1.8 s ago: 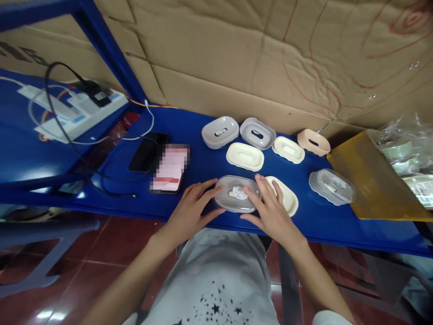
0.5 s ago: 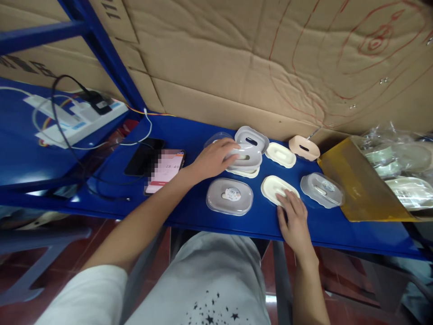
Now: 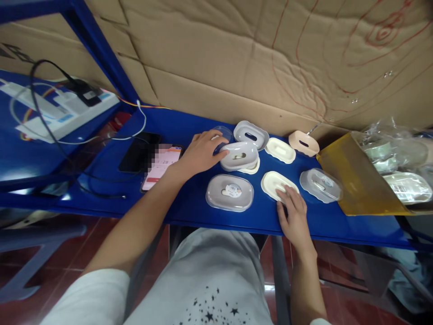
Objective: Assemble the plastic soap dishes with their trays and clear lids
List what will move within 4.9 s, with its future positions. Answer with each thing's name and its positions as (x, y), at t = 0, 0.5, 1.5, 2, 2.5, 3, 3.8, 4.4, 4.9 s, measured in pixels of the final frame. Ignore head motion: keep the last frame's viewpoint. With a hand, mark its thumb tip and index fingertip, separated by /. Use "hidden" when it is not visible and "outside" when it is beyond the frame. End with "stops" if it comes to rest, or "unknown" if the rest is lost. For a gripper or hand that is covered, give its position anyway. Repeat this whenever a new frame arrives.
grey oval soap dish insert: (229, 193) (229, 193) (227, 170) (220, 166) (220, 166) (220, 166) (213, 162) stops
clear oval lid with sticker: (230, 191) (230, 191) (227, 167) (221, 163) (221, 163) (221, 163) (214, 158) stops
grey oval soap dish insert: (239, 156) (232, 141) (232, 141) (232, 141) (232, 141) (232, 141) (232, 141) (236, 141) (277, 185)
clear oval lid with sticker: (218, 135) (217, 136) (210, 128) (225, 123) (221, 130) (217, 132) (211, 132) stops
cream oval tray: (279, 187) (280, 187) (281, 189) (279, 186) (272, 182) (277, 185) (283, 187) (272, 194) (257, 192)
cream scalloped tray: (246, 167) (246, 167) (246, 167) (246, 167) (246, 167) (251, 155) (254, 162) stops
left hand: (227, 151)/(228, 144) (222, 150)/(225, 140) (214, 138)/(207, 127) (224, 139)/(220, 125) (218, 135)/(216, 128) (213, 137)/(213, 130) (235, 175)/(239, 173) (240, 151)/(241, 148) (278, 205)/(286, 201)
right hand: (280, 204)/(276, 191) (280, 204)/(275, 190) (238, 187)/(230, 171) (272, 194)/(272, 177) (256, 172)/(254, 159) (259, 167)/(251, 163) (267, 177)/(263, 173) (274, 217)/(272, 200) (276, 207)/(289, 188)

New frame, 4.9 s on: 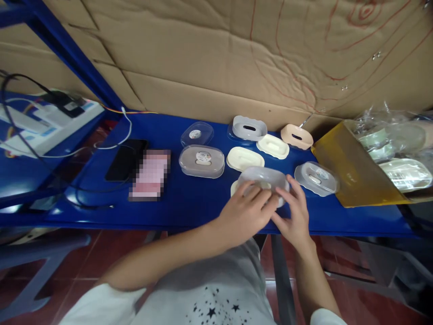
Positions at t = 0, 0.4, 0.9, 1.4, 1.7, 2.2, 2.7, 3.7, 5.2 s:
grey oval soap dish insert: (262, 184) (253, 190) (256, 192) (255, 193) (246, 190) (246, 190) (246, 190) (248, 192) (196, 158)
clear oval lid with sticker: (197, 135) (197, 135) (197, 135) (197, 135) (197, 131) (206, 125) (214, 134) (248, 188) (196, 154)
cream oval tray: (248, 191) (253, 201) (256, 202) (254, 200) (246, 197) (246, 197) (246, 197) hidden hidden
left hand: (269, 203)/(277, 198) (240, 208)/(245, 189) (244, 209)/(248, 195) (240, 198)/(243, 185) (208, 135)/(201, 119) (212, 128)/(201, 101) (233, 143)/(220, 125) (241, 205)/(259, 187) (201, 171)/(210, 153)
right hand: (268, 205)/(278, 185) (264, 206)/(266, 191) (266, 210)/(268, 194) (264, 212)/(264, 196) (258, 210)/(252, 196) (257, 209)/(259, 188) (257, 208)/(257, 187) (256, 207)/(261, 185) (260, 166)/(254, 157)

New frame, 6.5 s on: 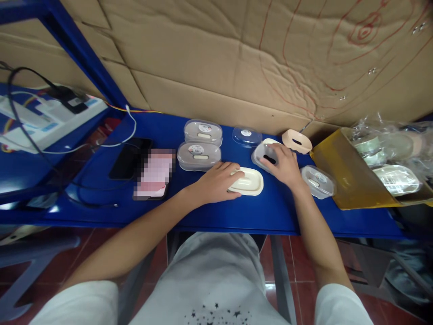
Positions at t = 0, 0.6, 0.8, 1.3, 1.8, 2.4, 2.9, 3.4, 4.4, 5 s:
grey scalloped soap dish insert: (268, 157) (274, 162) (259, 171) (243, 177) (242, 176) (242, 178) (242, 179) (240, 172) (240, 170) (243, 160)
clear small lid with sticker: (247, 135) (247, 135) (247, 135) (247, 135) (247, 135) (247, 144) (255, 156) (240, 169) (240, 167) (243, 156)
left hand: (237, 193)/(242, 179) (234, 190)/(244, 167) (237, 191)/(251, 160) (233, 186)/(235, 181) (230, 187)/(234, 180) (235, 189)/(231, 185) (240, 185)/(238, 177) (232, 183)/(241, 167) (231, 182)/(239, 162) (236, 176)/(243, 165)
right hand: (263, 158)/(266, 147) (269, 174)/(270, 157) (258, 185)/(255, 163) (245, 194)/(241, 178) (244, 192)/(239, 178) (245, 158)/(246, 143) (255, 168)/(258, 151) (242, 186)/(241, 163) (244, 185)/(242, 162) (252, 170)/(251, 165)

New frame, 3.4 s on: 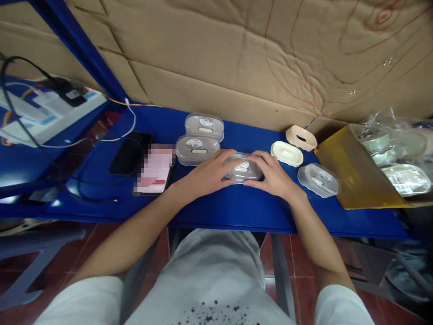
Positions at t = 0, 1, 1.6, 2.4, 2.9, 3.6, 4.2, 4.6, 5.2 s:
grey scalloped soap dish insert: (242, 169) (241, 168) (244, 156) (238, 143) stops
clear small lid with sticker: (242, 166) (241, 164) (244, 153) (238, 140) stops
peach soap dish insert: (301, 137) (301, 137) (301, 137) (300, 137) (290, 141) (273, 157) (256, 172) (249, 177) (245, 170)
cream scalloped tray: (287, 153) (287, 153) (287, 153) (268, 169) (261, 176) (251, 185) (249, 185) (249, 187) (245, 180)
left hand: (233, 180)/(243, 164) (232, 179)/(241, 158) (237, 173)/(245, 161) (243, 191)/(253, 178) (251, 196)/(257, 185) (235, 198)/(245, 175) (237, 189)/(253, 161) (238, 190)/(248, 174) (235, 182)/(247, 168)
right hand: (243, 183)/(243, 159) (245, 182)/(244, 158) (254, 167)/(253, 162) (287, 151)/(290, 137) (285, 149)/(281, 143) (269, 176)/(267, 156) (262, 188)/(259, 167) (256, 194)/(253, 175) (248, 187)/(240, 165)

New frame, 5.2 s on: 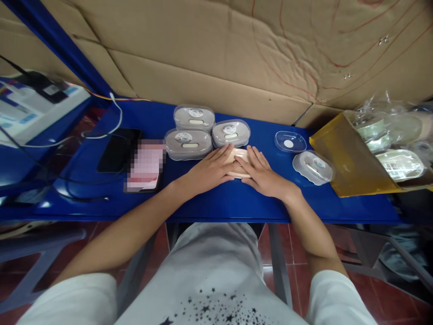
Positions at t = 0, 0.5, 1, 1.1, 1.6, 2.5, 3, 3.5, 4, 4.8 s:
clear oval lid with sticker: (187, 141) (187, 141) (187, 141) (187, 141) (187, 141) (187, 141) (187, 141) (191, 141) (221, 122) (223, 120)
clear small lid with sticker: (231, 131) (231, 131) (231, 131) (231, 131) (231, 131) (231, 131) (231, 131) (231, 131) (248, 130) (263, 125)
peach soap dish insert: (239, 162) (242, 169) (241, 170) (241, 170) (241, 170) (244, 170) (245, 170) (254, 173) stops
clear lid with round sticker: (290, 142) (276, 144) (259, 138) (244, 150) (239, 167) (242, 166) (242, 165) (267, 144) (284, 148) (284, 148)
left hand: (230, 175)/(242, 161) (233, 181)/(241, 162) (243, 184)/(248, 143) (245, 179)/(248, 141) (237, 180)/(249, 162) (237, 184)/(252, 167) (239, 187)/(251, 165) (200, 155)/(204, 134) (231, 131)/(228, 121) (205, 122)/(203, 109)
right hand: (243, 180)/(234, 158) (264, 158)/(263, 143) (272, 154)/(274, 151) (269, 163)/(273, 159) (256, 182)/(248, 153) (252, 186)/(246, 166) (248, 187)/(245, 163) (267, 154)/(269, 142) (242, 136)/(241, 122) (237, 137)/(236, 135)

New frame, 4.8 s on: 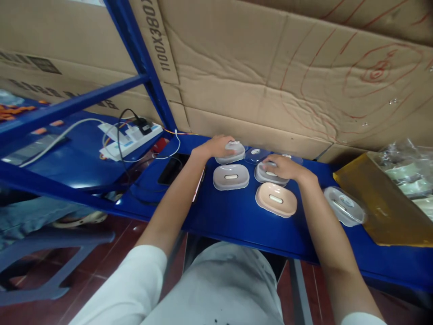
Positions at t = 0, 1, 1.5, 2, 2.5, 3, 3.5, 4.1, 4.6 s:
grey oval soap dish insert: (229, 153) (229, 153) (228, 154) (224, 154) (224, 154) (244, 157) (233, 157) stops
grey oval soap dish insert: (231, 177) (235, 176) (237, 176) (237, 176) (237, 176) (237, 176) (240, 173) (249, 168) (247, 169)
grey scalloped soap dish insert: (272, 173) (270, 171) (269, 171) (290, 160) stops
peach soap dish insert: (276, 200) (276, 200) (276, 200) (276, 200) (269, 195) (281, 168) (290, 166) stops
grey scalloped soap dish: (344, 208) (344, 208) (344, 208) (344, 208) (344, 208) (344, 208) (333, 202) (314, 201) (310, 199)
clear small lid with sticker: (346, 204) (346, 204) (346, 204) (346, 204) (346, 204) (346, 204) (334, 196) (329, 190) (329, 190)
left hand: (236, 152)/(235, 142) (233, 164)/(234, 161) (231, 160)/(229, 158) (225, 158)/(225, 157) (225, 159)/(225, 157) (240, 165)/(243, 161) (241, 182)/(239, 179) (248, 180)/(254, 176) (262, 215)/(264, 208)
right hand: (262, 166)/(260, 164) (271, 179)/(265, 176) (270, 177)/(265, 172) (285, 168)/(280, 166) (266, 206)/(269, 206) (277, 176)/(274, 172) (317, 196)/(322, 184) (326, 192)/(325, 179) (301, 205)/(306, 197)

